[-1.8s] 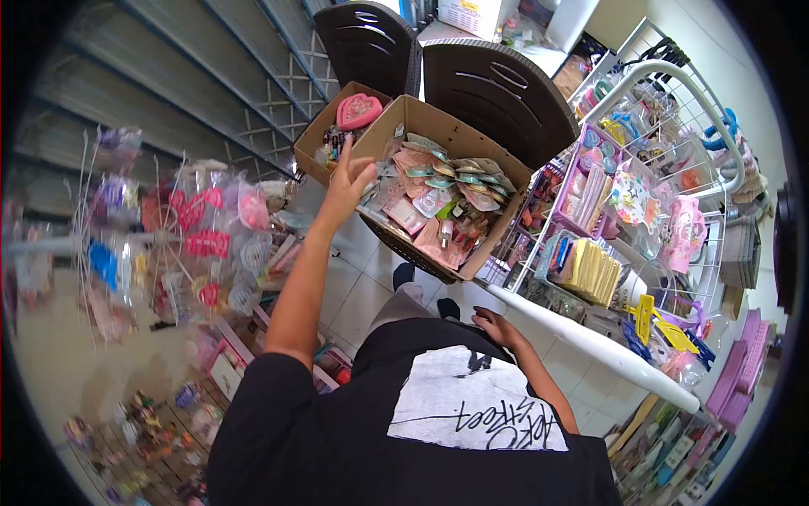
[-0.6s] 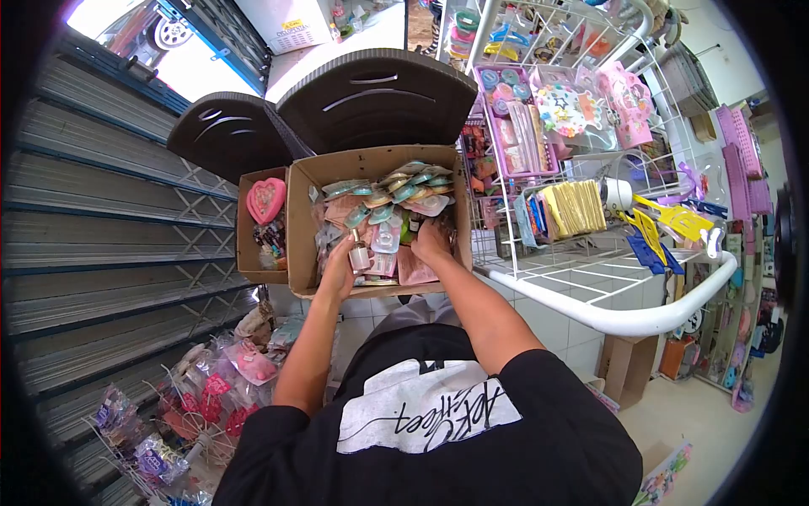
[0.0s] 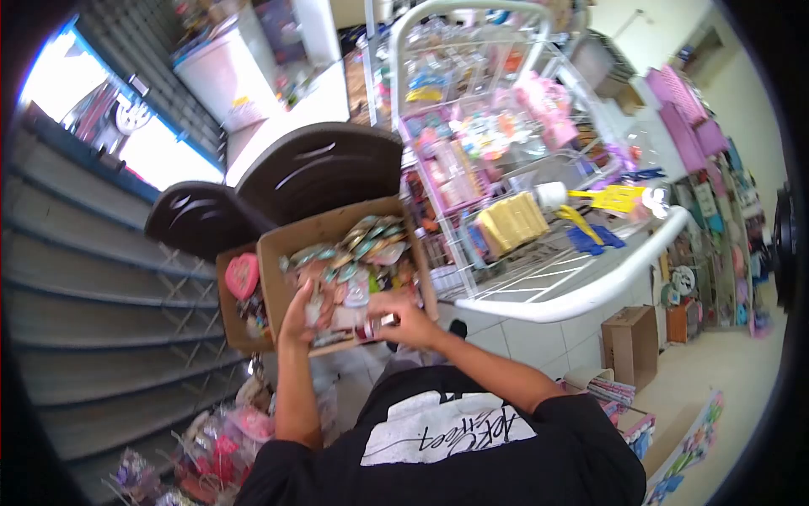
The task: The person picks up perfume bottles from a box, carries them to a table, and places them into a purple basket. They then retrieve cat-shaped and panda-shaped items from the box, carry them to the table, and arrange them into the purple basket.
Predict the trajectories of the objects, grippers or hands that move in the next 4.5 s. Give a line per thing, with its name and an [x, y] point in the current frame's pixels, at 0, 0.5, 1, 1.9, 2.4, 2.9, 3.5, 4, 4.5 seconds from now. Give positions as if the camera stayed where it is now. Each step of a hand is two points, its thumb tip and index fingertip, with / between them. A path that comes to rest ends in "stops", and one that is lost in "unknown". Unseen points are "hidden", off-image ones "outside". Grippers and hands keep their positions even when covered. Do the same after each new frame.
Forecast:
pale pink perfume bottle: [313, 310] [561, 360] [655, 282] [673, 177] [665, 187] [653, 148] [643, 96] [622, 110] [615, 108]
red perfume bottle: [375, 326] [600, 332] [693, 300] [703, 120] [684, 113] [684, 116] [684, 116] [657, 111] [630, 107]
left hand: [307, 283]/[324, 292] [578, 336]/[572, 355] [681, 264]/[682, 273] [707, 176]/[706, 169] [699, 172]/[701, 167] [710, 128]/[696, 121] [692, 106]/[681, 92] [679, 113]/[674, 101] [678, 113]/[673, 102]
right hand: [377, 331]/[372, 315] [605, 321]/[589, 323] [699, 291]/[688, 290] [699, 119]/[694, 114] [679, 113]/[675, 104] [712, 123]/[704, 112] [703, 115]/[699, 100] [684, 116]/[682, 104] [683, 115]/[680, 105]

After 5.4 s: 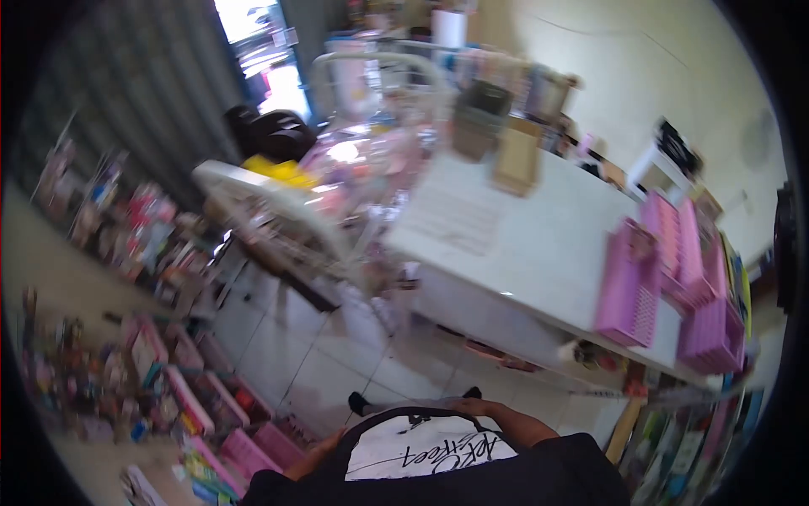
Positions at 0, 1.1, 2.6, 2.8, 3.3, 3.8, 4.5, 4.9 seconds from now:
dark perfume bottle: hidden hidden [258, 225] [255, 221] [207, 197] [279, 347] [482, 429] [589, 375]
yellow perfume bottle: hidden hidden hidden hidden [210, 239] [289, 384] [497, 459] [687, 344]
left hand: [352, 433]/[353, 432] [214, 236]/[220, 244] [255, 223]/[260, 221] [253, 219]/[259, 218] [209, 189]/[221, 192] [288, 331]/[302, 355] [492, 428]/[513, 419] [590, 386]/[611, 362]
right hand: [453, 411]/[452, 407] [281, 305]/[289, 305] [281, 239]/[287, 238] [269, 228]/[277, 228] [207, 244]/[220, 236] [298, 394]/[304, 369] [507, 465]/[514, 441] [683, 350]/[692, 335]

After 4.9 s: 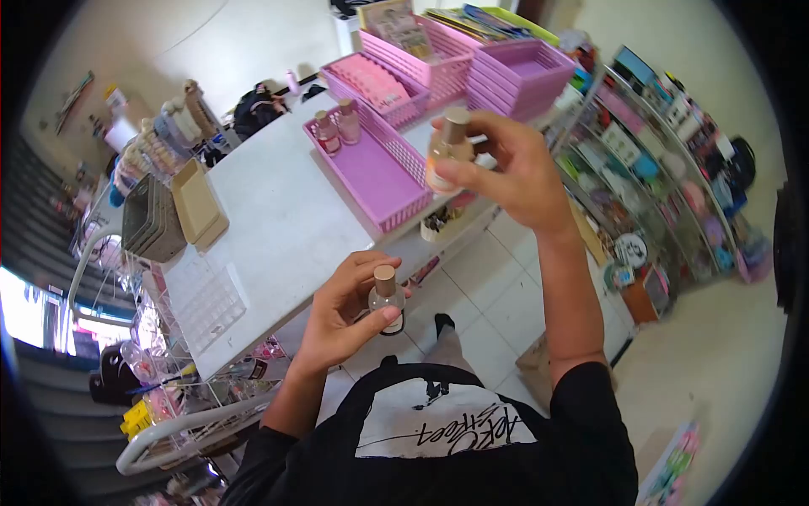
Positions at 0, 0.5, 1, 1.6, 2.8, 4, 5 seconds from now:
dark perfume bottle: [387, 304] [384, 274] [384, 272] [323, 144] [356, 154] [379, 129] hidden
yellow perfume bottle: [446, 154] [338, 167] [337, 171] hidden [332, 171] [363, 139] hidden
left hand: [399, 312]/[398, 263] [397, 245]/[379, 208] [397, 246]/[380, 208] [340, 100]/[312, 89] [343, 148]/[334, 128] [406, 438]/[394, 429] [292, 502]/[297, 501]
right hand: [445, 168]/[443, 138] [349, 153]/[342, 132] [353, 148]/[334, 134] [367, 118]/[321, 70] [375, 140]/[357, 122] [415, 366]/[410, 362] [275, 451]/[280, 445]

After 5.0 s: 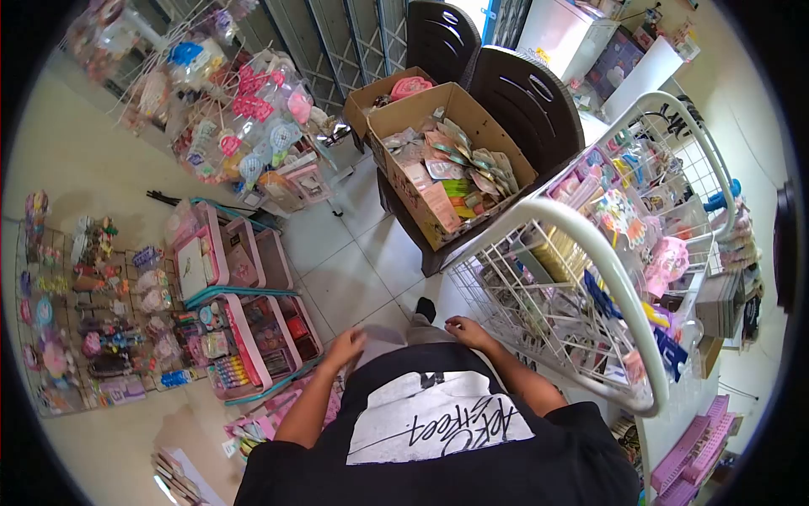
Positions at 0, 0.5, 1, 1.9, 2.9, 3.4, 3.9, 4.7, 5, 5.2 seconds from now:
green perfume bottle: hidden hidden hidden [408, 202] [432, 189] [382, 224] [489, 380] [566, 430] [663, 380] [671, 363]
bright pink perfume bottle: hidden hidden hidden hidden [459, 228] [399, 321] [468, 439] [549, 480] [661, 442] [674, 394]
left hand: [366, 336]/[360, 332] [460, 180]/[461, 177] [476, 212]/[472, 207] [434, 147]/[433, 157] [450, 107]/[457, 121] [386, 184]/[397, 207] [526, 477]/[501, 492] outside [680, 499]/[691, 487] [692, 471]/[701, 461]
right hand: [446, 327]/[447, 324] [436, 279]/[439, 277] [435, 225]/[439, 226] [470, 198]/[486, 198] [481, 155]/[473, 151] [396, 302]/[408, 293] outside outside unknown

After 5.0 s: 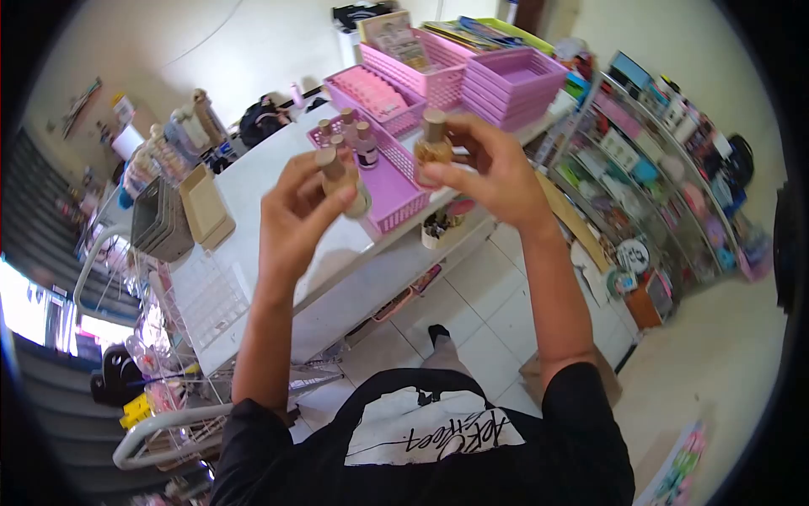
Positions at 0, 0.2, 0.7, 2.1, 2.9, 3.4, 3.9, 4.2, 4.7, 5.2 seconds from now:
green perfume bottle: [344, 185] [335, 169] [341, 220] [402, 177] hidden hidden hidden hidden hidden hidden
bright pink perfume bottle: [432, 151] [373, 151] [369, 204] [418, 161] hidden hidden hidden hidden hidden hidden
left hand: [351, 190]/[342, 156] [352, 149]/[339, 133] [361, 174]/[348, 153] [422, 452]/[421, 450] outside outside/[237, 505] [168, 410]/[190, 416] [176, 413]/[181, 413] [181, 411]/[169, 382] [180, 410]/[170, 387]
right hand: [433, 172]/[430, 133] [388, 143]/[383, 118] [392, 166]/[376, 140] [475, 332]/[481, 327] [315, 456]/[318, 450] [233, 483]/[241, 481] [166, 426]/[171, 422] [178, 407]/[187, 410] [178, 387]/[191, 390] [173, 391]/[187, 379]

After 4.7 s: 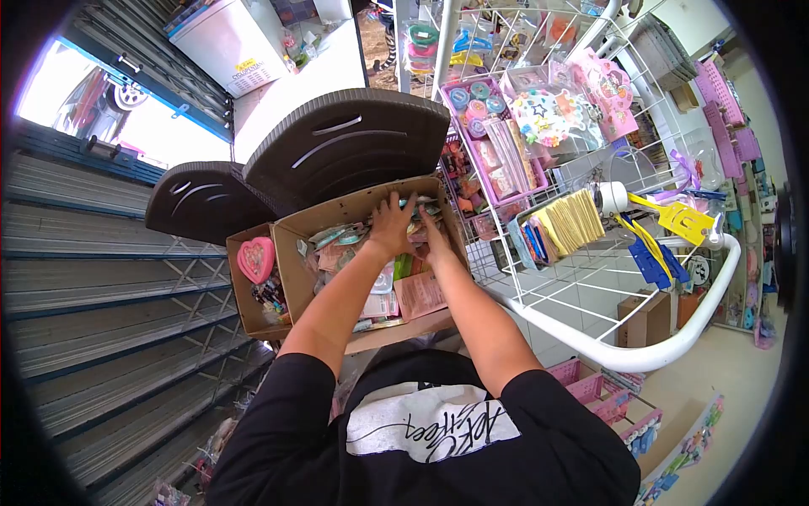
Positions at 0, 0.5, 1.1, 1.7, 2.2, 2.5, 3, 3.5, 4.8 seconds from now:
dark perfume bottle with white label: hidden hidden hidden hidden [322, 254] [320, 258] [430, 412] [675, 340] [755, 194]
black perfume bottle: hidden hidden hidden hidden hidden [408, 242] [484, 385] [688, 354] [756, 207]
bunch of animal-shaped packets: [402, 221] [397, 225] [340, 267] [371, 281] [358, 276] [358, 276] [358, 276] [358, 276] hidden
left hand: [409, 248]/[412, 196] [407, 246]/[408, 204] [351, 304]/[335, 254] [394, 243]/[396, 222] [311, 260]/[315, 247] [304, 255]/[317, 249] [407, 412]/[441, 398] [679, 332]/[681, 334] [759, 198]/[752, 183]
right hand: [421, 208]/[418, 217] [410, 212]/[429, 199] [340, 284]/[356, 251] [383, 303]/[387, 290] [396, 244]/[404, 231] [408, 230]/[401, 233] [496, 390]/[482, 381] [689, 362]/[686, 348] [760, 205]/[755, 194]

